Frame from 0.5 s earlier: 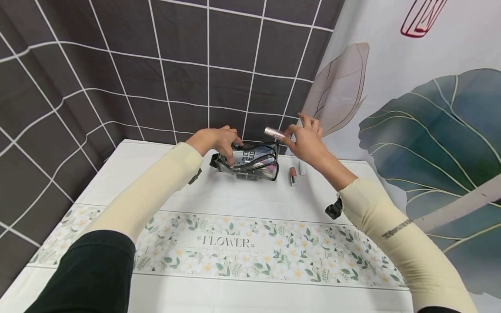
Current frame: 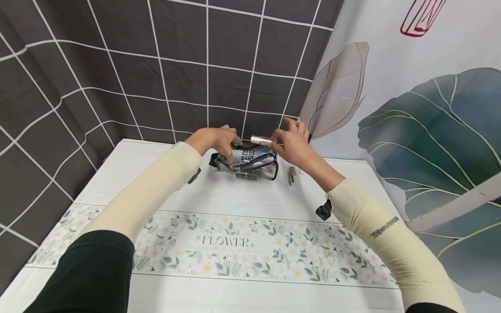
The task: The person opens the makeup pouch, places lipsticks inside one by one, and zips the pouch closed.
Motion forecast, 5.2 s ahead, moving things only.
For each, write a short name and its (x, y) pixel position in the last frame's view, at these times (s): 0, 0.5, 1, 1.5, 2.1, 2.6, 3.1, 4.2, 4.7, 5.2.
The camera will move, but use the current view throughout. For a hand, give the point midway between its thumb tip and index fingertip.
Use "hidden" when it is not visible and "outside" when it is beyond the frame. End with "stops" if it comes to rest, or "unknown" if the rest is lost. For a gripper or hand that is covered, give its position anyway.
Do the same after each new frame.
white lipstick tube: (301, 168) (301, 168) (301, 168) (301, 168) (301, 168) (301, 168) (302, 166) (302, 155) (294, 141) (276, 138)
right hand: (274, 143) (267, 144) (275, 141) (289, 143) (306, 159) (308, 170) (308, 173) (311, 164) (304, 146) (288, 141)

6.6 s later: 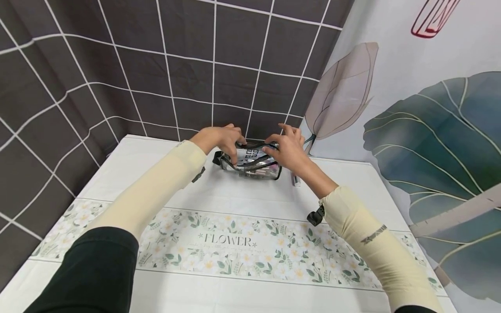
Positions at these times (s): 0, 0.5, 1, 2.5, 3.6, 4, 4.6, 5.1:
rose lip gloss with silver cap: (296, 179) (296, 179) (296, 179) (295, 175) (293, 149) (285, 142) (265, 146) hidden
right hand: (268, 146) (274, 144) (286, 142) (303, 184) (303, 157) (296, 148) (276, 146) (262, 147)

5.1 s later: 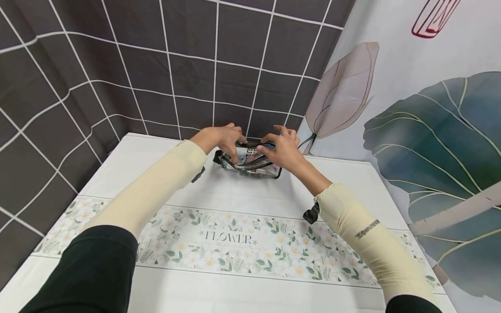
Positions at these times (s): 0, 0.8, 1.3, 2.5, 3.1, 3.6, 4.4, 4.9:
left hand: (245, 152) (245, 152) (252, 146) (265, 155) (265, 155) (265, 156) (266, 154) (260, 153)
right hand: (263, 145) (278, 138) (293, 151) (287, 166) (287, 163) (287, 164) (293, 161) (298, 160)

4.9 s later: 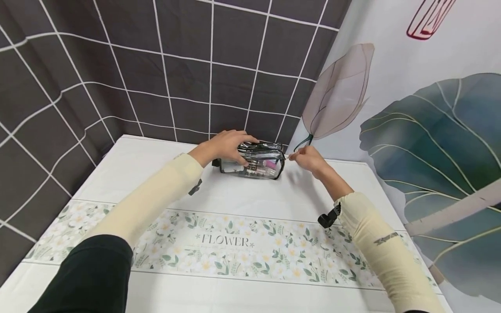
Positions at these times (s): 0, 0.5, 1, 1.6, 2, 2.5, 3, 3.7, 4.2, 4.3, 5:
left hand: (256, 154) (257, 154) (258, 155) (258, 155) (258, 155) (255, 153) (243, 151) (246, 152) (247, 152) (247, 152) (255, 152)
right hand: (295, 161) (293, 147) (284, 145) (282, 145) (281, 145) (276, 148) (278, 149) (271, 149) (259, 150) (259, 152) (275, 152)

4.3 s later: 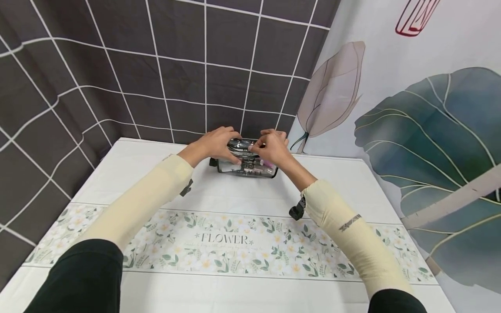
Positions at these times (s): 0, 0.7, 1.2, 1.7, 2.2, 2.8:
left hand: (244, 152) (251, 151) (253, 150) (253, 147) (243, 144) unknown
right hand: (256, 150) (272, 150) stops

